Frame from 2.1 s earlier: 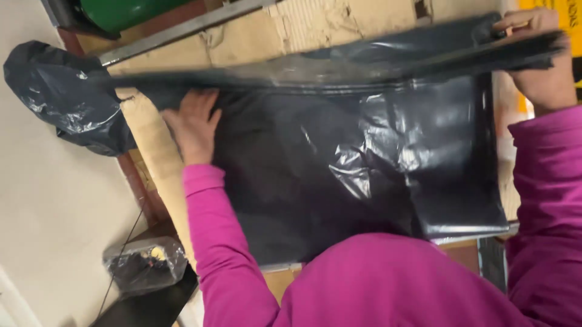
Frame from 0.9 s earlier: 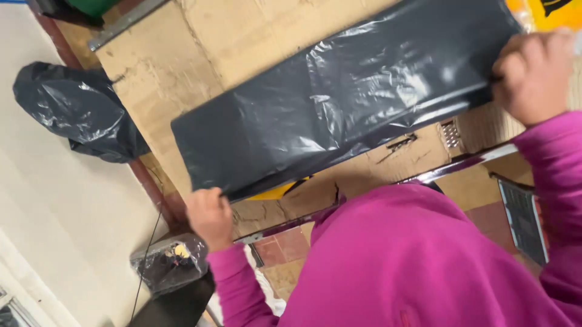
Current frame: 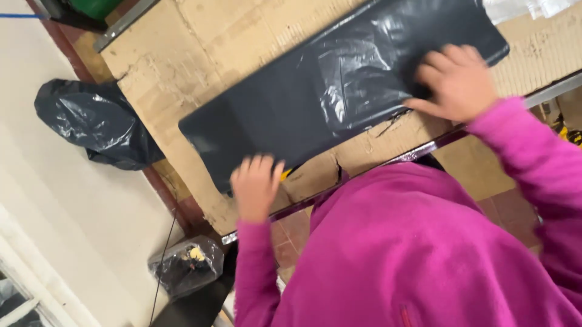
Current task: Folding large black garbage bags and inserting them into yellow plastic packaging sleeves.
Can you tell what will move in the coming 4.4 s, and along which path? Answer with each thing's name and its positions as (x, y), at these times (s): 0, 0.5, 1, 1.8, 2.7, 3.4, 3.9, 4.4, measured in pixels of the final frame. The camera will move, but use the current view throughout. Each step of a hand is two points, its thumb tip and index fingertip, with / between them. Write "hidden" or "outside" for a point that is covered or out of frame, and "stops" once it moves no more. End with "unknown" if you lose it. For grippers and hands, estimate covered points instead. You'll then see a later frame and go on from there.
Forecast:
large black garbage bag: (341, 91) (350, 85) (355, 86) (371, 91) (415, 86) (382, 105) (402, 91) (487, 97)
yellow printed packaging sleeve: (285, 174) (285, 174) (285, 174) (285, 174) (285, 174) (285, 174) (262, 155) (261, 95)
left hand: (283, 160)/(273, 153) (277, 135)/(242, 114) (283, 168)/(279, 153) (258, 182)/(261, 174) (341, 84)/(331, 90) (314, 133)/(303, 112) (283, 166)/(247, 147) (241, 54)/(218, 52)
right hand: (403, 100)/(415, 75) (395, 54)/(414, 12) (313, 161)/(302, 126) (322, 165)/(314, 134) (400, 150)/(393, 156) (431, 81)/(440, 72) (459, 78)/(457, 65) outside/(571, 130)

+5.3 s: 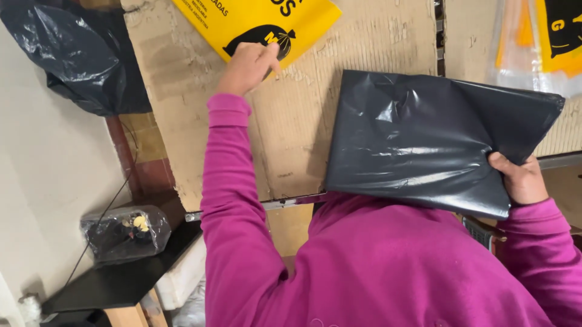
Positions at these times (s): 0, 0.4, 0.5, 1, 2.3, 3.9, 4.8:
large black garbage bag: (432, 141) (421, 139) (411, 136) (402, 134) (382, 105) (346, 90) hidden
yellow printed packaging sleeve: (255, 18) (258, 30) (262, 30) (259, 30) (256, 26) outside (430, 78)
left hand: (276, 54)/(275, 68) (295, 97)/(286, 84) (292, 84)/(286, 81) (294, 89)/(292, 81) (276, 88)/(270, 74) (285, 102)/(288, 75) unknown
right hand: (493, 155)/(493, 138) (478, 149)/(477, 133) (467, 145)/(466, 130) (457, 139)/(453, 127) (437, 115)/(434, 105) (410, 72)/(411, 70) (492, 161)/(487, 137)

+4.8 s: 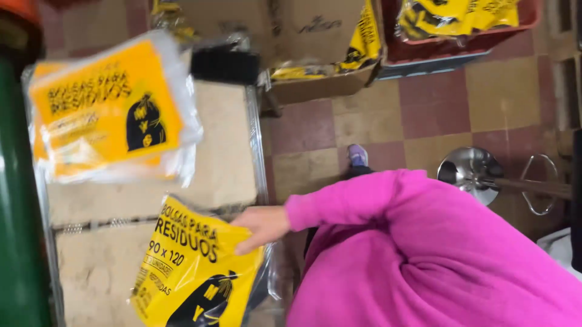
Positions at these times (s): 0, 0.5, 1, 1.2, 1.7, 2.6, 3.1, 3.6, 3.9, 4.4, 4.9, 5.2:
yellow printed packaging sleeve: (195, 268) (477, 83) (567, 75) (574, 70) outside outside outside outside (530, 137) (527, 148) (486, 166) (524, 130)
yellow pack of garbage bags: (436, 14) (436, 14) (436, 14) (436, 14) (446, 37) (482, 127) (500, 127) (535, 128) (461, 121) (491, 109) stops
yellow pack of garbage bags: (491, 14) (491, 14) (491, 14) (491, 14) (491, 14) (491, 14) (491, 14) (491, 14) (491, 14) outside outside outside
right hand: (241, 253)/(232, 243) (519, 98)/(493, 96) outside outside outside outside outside outside outside outside outside outside

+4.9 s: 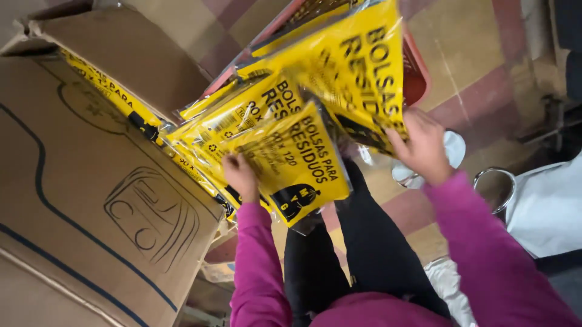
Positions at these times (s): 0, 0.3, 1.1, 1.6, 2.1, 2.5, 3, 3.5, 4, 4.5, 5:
yellow printed packaging sleeve: (291, 168) (285, 149) (285, 149) (283, 153) (282, 157) (281, 159) (300, 120) (314, 130) (332, 39) outside outside
yellow pack of garbage bags: (350, 73) (383, 111) (384, 127) (360, 118) (400, 104) (352, 133) (337, 80) (400, 52) stops
bunch of yellow garbage bag packs: (268, 55) (268, 55) (273, 127) (240, 193) (244, 155) (278, 88) hidden hidden hidden hidden hidden
left hand: (238, 153)/(235, 157) (232, 123)/(226, 110) (243, 118)/(243, 113) (258, 215)/(254, 205) (199, 167)/(167, 151) (262, 160)/(240, 163) (294, 130)/(280, 127) (298, 173)/(289, 151) (303, 84)/(277, 87) (278, 36)/(264, 51) (224, 12)/(231, 46)
right hand: (387, 129)/(397, 119) (408, 180)/(416, 171) (432, 167)/(438, 162) (410, 140)/(416, 139) (448, 137)/(453, 128) (407, 154)/(412, 151) (348, 152)/(353, 133) (355, 130)/(348, 128) (361, 53)/(366, 40) outside outside

